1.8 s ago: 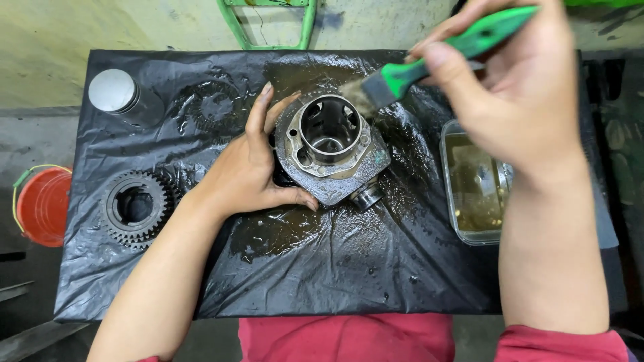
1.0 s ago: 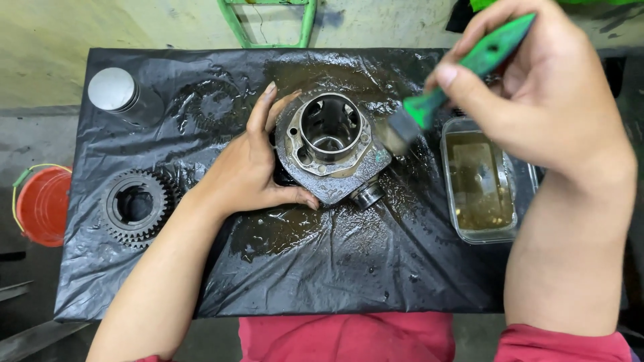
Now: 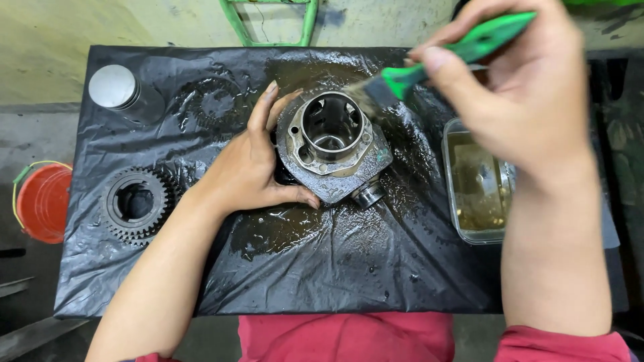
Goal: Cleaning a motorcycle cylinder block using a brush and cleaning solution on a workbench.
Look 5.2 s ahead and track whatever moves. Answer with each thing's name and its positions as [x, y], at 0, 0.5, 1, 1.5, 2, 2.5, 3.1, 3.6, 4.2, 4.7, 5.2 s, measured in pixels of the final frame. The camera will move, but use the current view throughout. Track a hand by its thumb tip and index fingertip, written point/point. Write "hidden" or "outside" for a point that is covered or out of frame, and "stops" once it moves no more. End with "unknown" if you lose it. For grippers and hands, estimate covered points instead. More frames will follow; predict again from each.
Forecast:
green-handled paintbrush with dark trim: [435, 63] [429, 64] [440, 71] [430, 168] [387, 199] [363, 191] [409, 167] [425, 162] [315, 168] [427, 165] [373, 74]
left hand: [315, 208]/[270, 85] [315, 206]/[268, 87] [316, 206]/[269, 87] [316, 207]/[269, 87] [315, 206]/[264, 90] [314, 203]/[263, 93] [314, 206]/[262, 91] [314, 205]/[263, 89] [313, 202]/[252, 84] stops
right hand: [425, 53]/[466, 21] [417, 59]/[449, 39] [430, 69]/[456, 53] [451, 186]/[431, 202] [405, 221]/[383, 227] [368, 212]/[341, 191] [421, 177]/[420, 154] [447, 157]/[431, 174] [321, 188]/[313, 187] [444, 182]/[430, 184] [370, 81]/[395, 49]

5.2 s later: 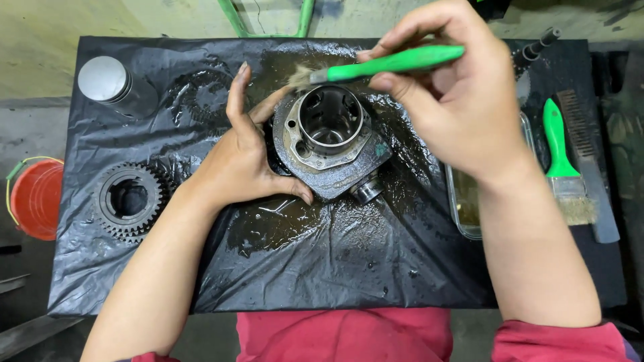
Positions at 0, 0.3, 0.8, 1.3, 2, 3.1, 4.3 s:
green-handled paintbrush with dark trim: [372, 66] [338, 81] [313, 144] [306, 164] [391, 166] [390, 158] [439, 121]
left hand: [312, 201]/[246, 79] [312, 203]/[239, 73] [313, 200]/[232, 73] [315, 193]/[237, 71] [311, 203]/[240, 75] [311, 203]/[248, 74] [312, 204]/[252, 76]
right hand: [369, 74]/[396, 40] [343, 93]/[368, 57] [316, 165]/[297, 129] [326, 204]/[307, 205] [419, 187]/[419, 195] [405, 174]/[405, 152] [457, 131]/[449, 105]

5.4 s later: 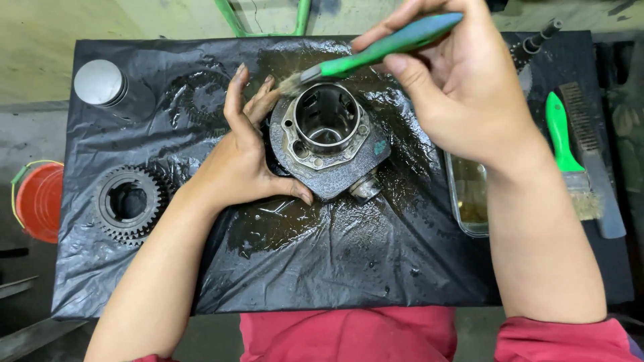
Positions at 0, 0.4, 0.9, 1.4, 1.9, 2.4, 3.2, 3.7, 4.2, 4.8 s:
green-handled paintbrush with dark trim: [362, 57] [362, 54] [369, 49] [406, 44] [416, 45] [425, 48] [436, 67] [437, 95] [390, 168] [290, 124]
right hand: [388, 57]/[403, 23] [381, 47]/[396, 24] [396, 38]/[405, 13] [428, 16]/[446, 3] outside [453, 10]/[448, 5] [460, 34]/[464, 11] [442, 91]/[451, 48] [388, 200]/[379, 165] [282, 148]/[293, 126]

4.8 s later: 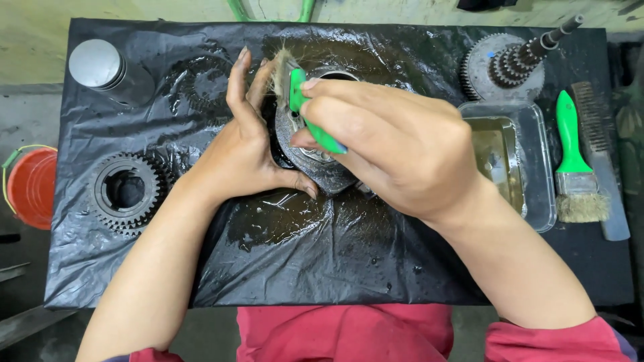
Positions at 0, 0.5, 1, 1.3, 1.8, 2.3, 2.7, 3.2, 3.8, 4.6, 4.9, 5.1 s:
green-handled paintbrush with dark trim: [307, 111] [314, 82] [403, 34] [438, 35] [462, 72] [468, 76] [447, 52] [446, 54] [447, 41] [434, 55] [463, 79] [453, 104]
right hand: [297, 137]/[311, 113] [307, 101]/[318, 74] [422, 21]/outside [475, 3]/outside [488, 37]/[509, 4] [483, 55]/[507, 18] [465, 25]/outside [459, 29]/[473, 4] [465, 14]/outside [431, 52]/[456, 18] [459, 75]/[474, 43] [447, 124]/[483, 55]

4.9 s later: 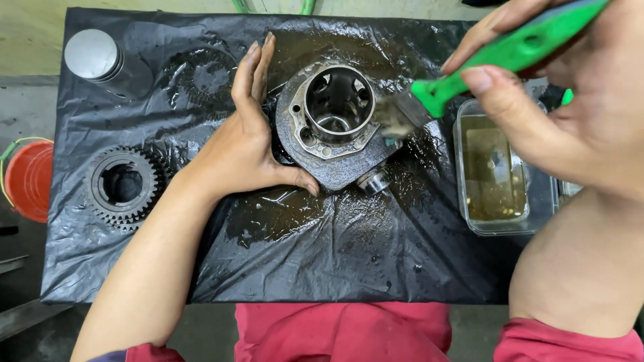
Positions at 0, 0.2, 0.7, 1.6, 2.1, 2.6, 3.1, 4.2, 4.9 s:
green-handled paintbrush with dark trim: [471, 74] [460, 100] [429, 114] [467, 111] [470, 119] [471, 108] [423, 142] [439, 129] [462, 116]
left hand: [318, 193]/[251, 50] [316, 194]/[252, 50] [318, 194]/[254, 51] [317, 193]/[254, 51] [317, 193]/[256, 51] [317, 194]/[259, 53] [316, 194]/[260, 54] [316, 194]/[264, 57] [317, 193]/[265, 57]
right hand: [467, 70]/[483, 37] [453, 121]/[493, 50] [436, 124]/[454, 65] [469, 110]/[496, 102] [475, 129]/[503, 102] [469, 117]/[503, 91] [429, 161]/[443, 139] [437, 150]/[465, 120] [460, 138]/[482, 120]

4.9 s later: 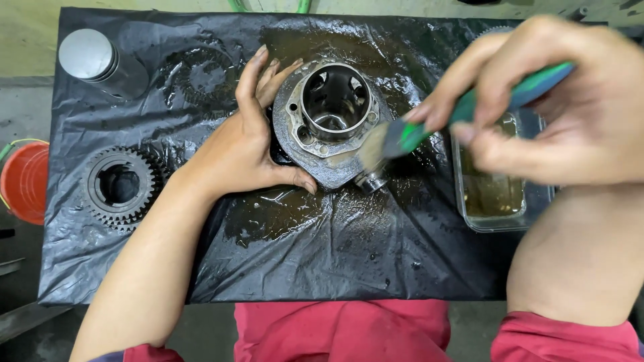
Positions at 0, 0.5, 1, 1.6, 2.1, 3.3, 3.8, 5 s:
green-handled paintbrush with dark trim: [458, 112] [464, 109] [377, 155] [471, 68] [463, 114] [437, 45] [445, 57] [490, 77]
right hand: [456, 134]/[478, 115] [459, 129]/[485, 122] [386, 175]/[386, 167] [464, 84]/[477, 86] [470, 136]/[509, 156] [427, 58]/[457, 35] [434, 71]/[464, 42] [488, 89]/[513, 55]

